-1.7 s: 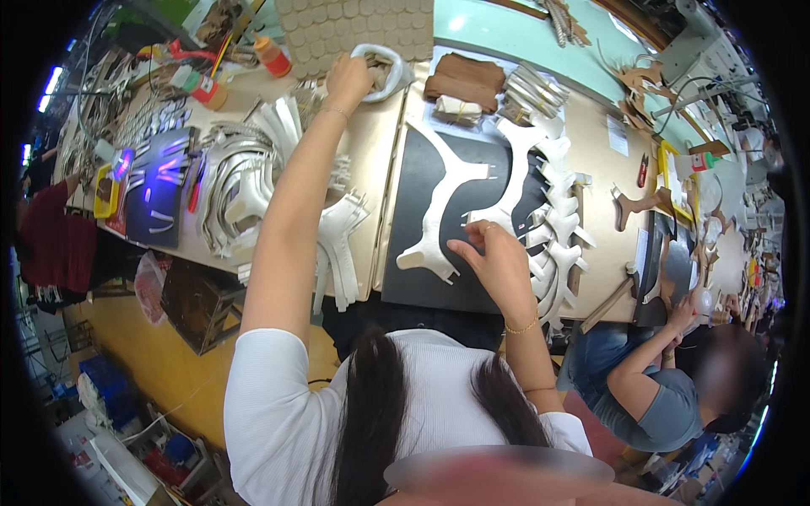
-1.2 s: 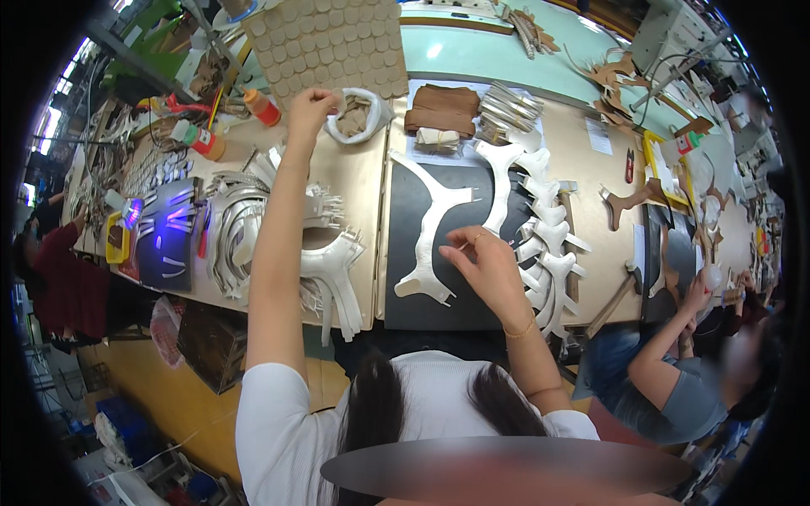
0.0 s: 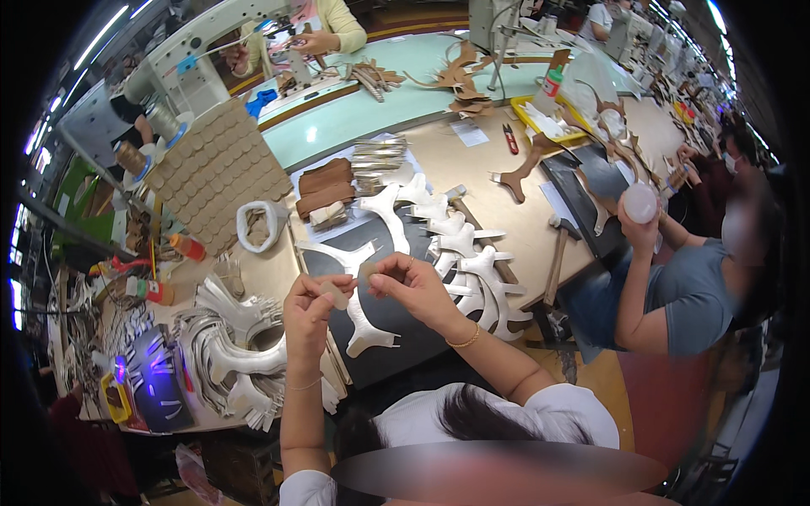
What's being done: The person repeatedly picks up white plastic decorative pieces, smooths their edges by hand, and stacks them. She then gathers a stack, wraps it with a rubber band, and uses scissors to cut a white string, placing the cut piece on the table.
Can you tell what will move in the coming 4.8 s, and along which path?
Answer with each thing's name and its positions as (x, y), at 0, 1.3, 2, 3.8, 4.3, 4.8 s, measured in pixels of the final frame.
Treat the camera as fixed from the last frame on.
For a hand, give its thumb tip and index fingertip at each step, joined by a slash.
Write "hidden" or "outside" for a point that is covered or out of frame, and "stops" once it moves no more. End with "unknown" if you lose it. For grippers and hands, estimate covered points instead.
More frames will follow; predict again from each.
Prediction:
white branched cutout piece: (395, 226) (396, 257) (294, 270) (354, 306) (364, 311) (369, 308)
small tan oval patch: (368, 272) (473, 231) (457, 233) (334, 320) stops
left hand: (334, 292)/(325, 292) (370, 213)/(367, 197) (251, 286)/(257, 260) (334, 327)/(348, 320) (324, 316)/(342, 314) (335, 321)/(349, 325)
right hand: (375, 280)/(372, 274) (476, 239)/(474, 234) (465, 241)/(466, 235) (352, 321)/(357, 314) (369, 323)/(361, 305) (354, 322)/(358, 318)

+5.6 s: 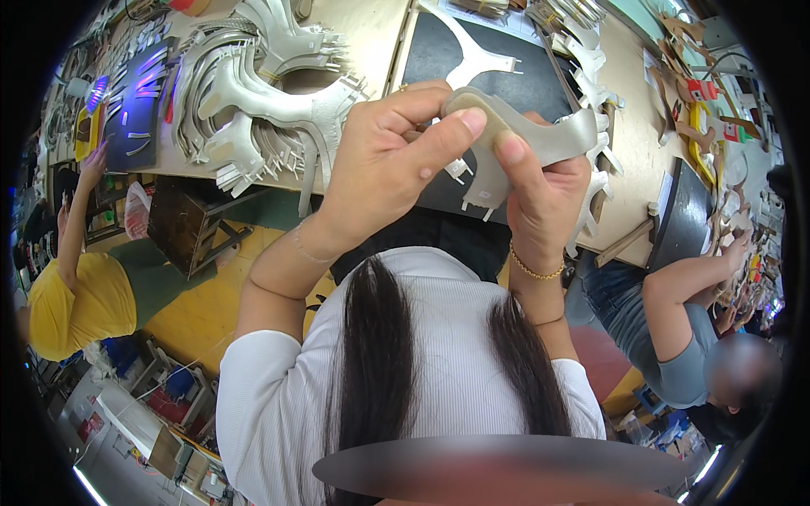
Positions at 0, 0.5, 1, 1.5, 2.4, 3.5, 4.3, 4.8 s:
white branched cutout piece: (525, 137) (518, 133) (512, 56) (454, 90) (527, 88) stops
white branched cutout piece: hidden hidden hidden hidden (597, 181) (623, 201) (560, 194) (520, 184)
white branched cutout piece: hidden hidden hidden hidden hidden hidden (584, 211) (547, 191)
small tan oval patch: (478, 116) (466, 112) (439, 70) (419, 150) hidden hidden (418, 147) (418, 147)
small tan oval patch: hidden hidden hidden (330, 117) (647, 204) (698, 331) hidden hidden
left hand: (478, 116)/(479, 139) (389, 73)/(441, 121) (304, 59)/(341, 45) (323, 76)/(349, 68) (578, 165)/(587, 146) (609, 196)/(619, 163) (542, 172)/(544, 152) (505, 111)/(507, 86)
right hand: (499, 135)/(496, 135) (492, 127)/(482, 117) (472, 80)/(466, 77) (428, 144)/(447, 126) (639, 205)/(642, 206) (690, 332)/(693, 328) (625, 243)/(614, 240) (616, 231)/(607, 230)

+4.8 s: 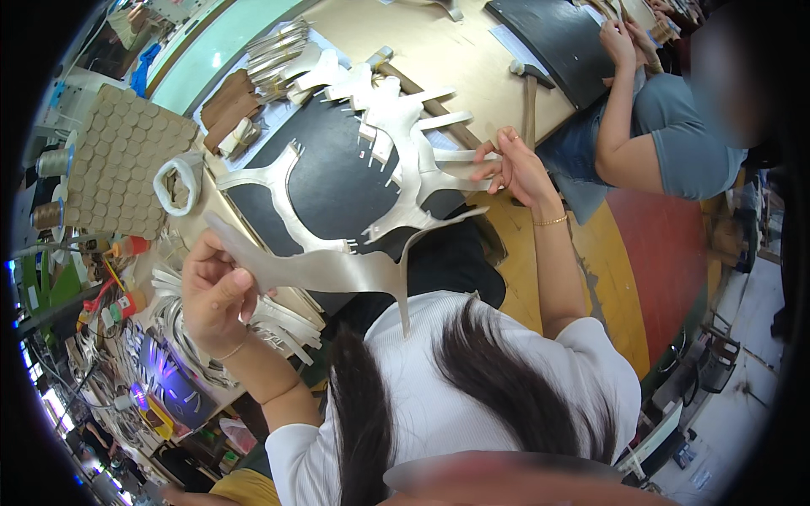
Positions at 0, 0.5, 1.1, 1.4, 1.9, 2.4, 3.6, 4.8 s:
white branched cutout piece: (319, 269) (323, 249) (171, 221) (251, 181) (282, 177) (284, 175) (297, 182) (306, 189)
white branched cutout piece: (410, 190) (405, 184) (405, 135) stops
small tan oval patch: hidden (466, 176) (404, 162) (357, 155) (249, 235) (246, 232) (241, 227) (244, 237)
left hand: (249, 270)/(245, 244) (256, 265)/(252, 240) (182, 278)/(164, 252) (238, 235)/(225, 212) (267, 237)/(247, 202) (273, 241)/(247, 203) (226, 232)/(253, 211) (232, 242)/(259, 226)
right hand: (502, 131)/(497, 140) (475, 166)/(470, 175) (477, 148)/(481, 154) (371, 158)/(375, 150) (268, 220)/(268, 209) (262, 219)/(268, 211) (292, 212)/(299, 172) (261, 237)/(267, 198)

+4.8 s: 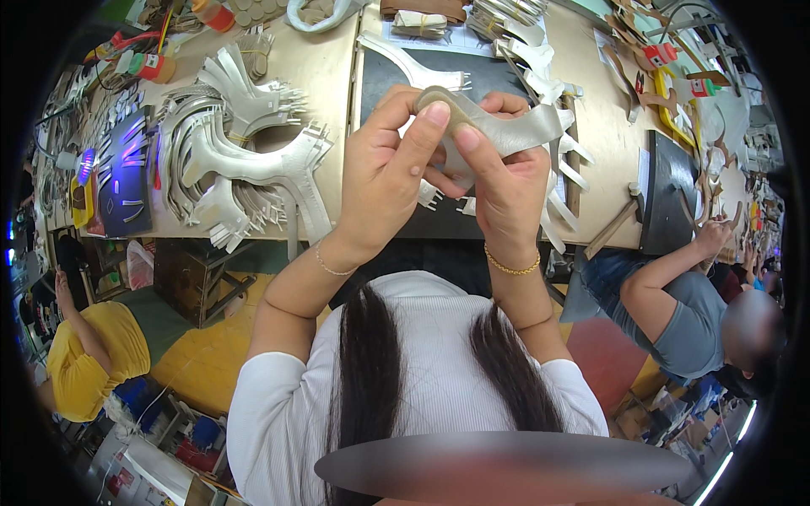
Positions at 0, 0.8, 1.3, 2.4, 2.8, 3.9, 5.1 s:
white branched cutout piece: (497, 130) (413, 116) (414, 102) stops
white branched cutout piece: hidden hidden hidden hidden hidden (512, 171) (438, 131)
small tan oval patch: (447, 111) (380, 161) (387, 186) (387, 186) (387, 186) (387, 186) hidden
small tan oval patch: hidden hidden hidden (444, 127) (496, 139) (635, 207) (397, 158)
small tan oval patch: hidden hidden hidden (437, 124) (443, 146) hidden hidden
left hand: (436, 104)/(455, 117) (253, 74)/(260, 59) (320, 4)/(317, 0) (431, 136)/(440, 97) (438, 141)/(452, 114) (495, 141)/(488, 130) (415, 182)/(419, 139)
right hand: (464, 130)/(482, 105) (386, 170)/(392, 163) (411, 185)/(455, 178) (445, 155)/(453, 126) (507, 151)/(498, 140) (633, 223)/(630, 217) (419, 161)/(425, 166)

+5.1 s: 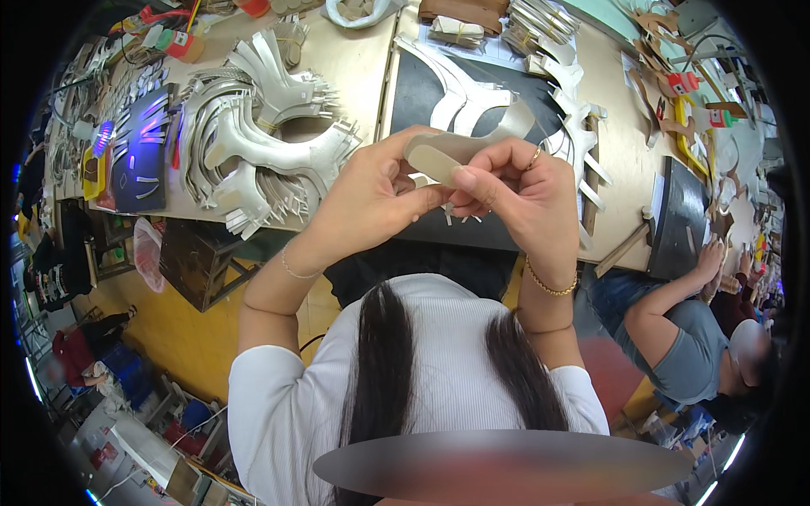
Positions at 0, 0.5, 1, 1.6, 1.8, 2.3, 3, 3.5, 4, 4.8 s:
white branched cutout piece: (478, 142) (472, 146) (477, 151) (482, 157) (483, 166) (485, 166) (497, 175) (498, 177) (491, 173) (490, 179)
small tan oval patch: (437, 163) (439, 164) (442, 167) (447, 170) (447, 171) (448, 171) (453, 177) (453, 177) (445, 177) (447, 182)
left hand: (451, 188)/(457, 147) (452, 200)/(454, 161) (458, 203)/(463, 161) (447, 173)/(467, 170) (436, 159)/(460, 175) (442, 164)/(457, 180) (449, 178)/(450, 186) (448, 179)/(452, 186) (415, 146)/(436, 178) (433, 180)/(435, 177)
right hand: (459, 169)/(463, 175) (459, 165)/(465, 175) (462, 165)/(468, 178) (461, 170)/(474, 183) (479, 179)/(509, 192) (467, 182)/(454, 166) (472, 188)/(468, 171) (471, 188)/(468, 171) (470, 182)/(465, 169) (462, 197)/(460, 180)

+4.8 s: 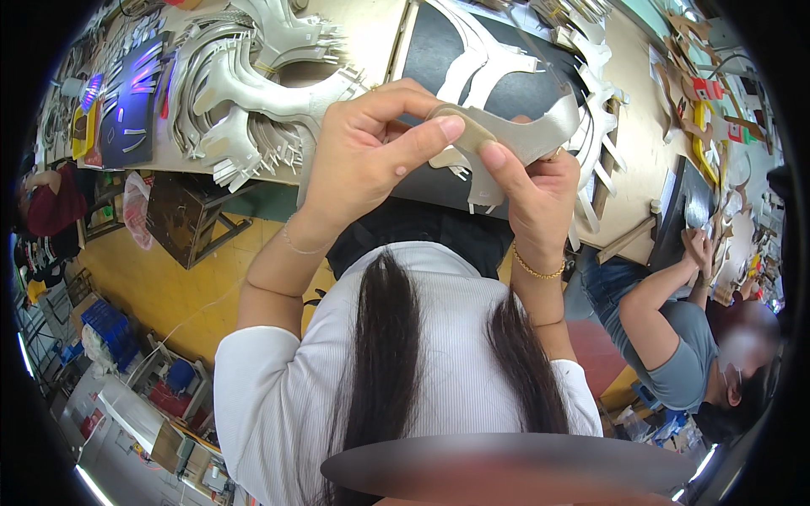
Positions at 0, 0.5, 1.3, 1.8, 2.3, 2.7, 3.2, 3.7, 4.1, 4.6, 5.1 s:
white branched cutout piece: (516, 135) (505, 122) (515, 89) (496, 77) stops
white branched cutout piece: (595, 137) (595, 137) (595, 137) (595, 137) (595, 137) (576, 150) (609, 108) (556, 93) (553, 94) (557, 100) (546, 89)
small tan oval patch: (467, 132) (453, 123) (456, 97) (447, 142) (447, 142) (447, 142) (447, 142) (447, 142) hidden hidden hidden
small tan oval patch: hidden hidden hidden (395, 90) (568, 150) (596, 191) (606, 209) (573, 147) (540, 111) (523, 102) (509, 88)
left hand: (453, 126)/(455, 124) (439, 119)/(444, 116) (343, 67)/(353, 44) (396, 83)/(369, 10) (577, 112)/(593, 94) (579, 111)/(589, 94) (605, 85)/(598, 78) (533, 101)/(534, 85) (520, 128)/(526, 78) (523, 96)/(526, 91) (508, 80)/(516, 91)
right hand: (482, 151)/(481, 132) (471, 138)/(473, 120) (482, 106)/(478, 101) (474, 121)/(503, 105) (568, 160)/(566, 157) (596, 200)/(595, 197) (608, 221)/(606, 212) (585, 169)/(589, 151) (562, 133)/(565, 134) (552, 124)/(550, 130) (531, 106)/(534, 112)

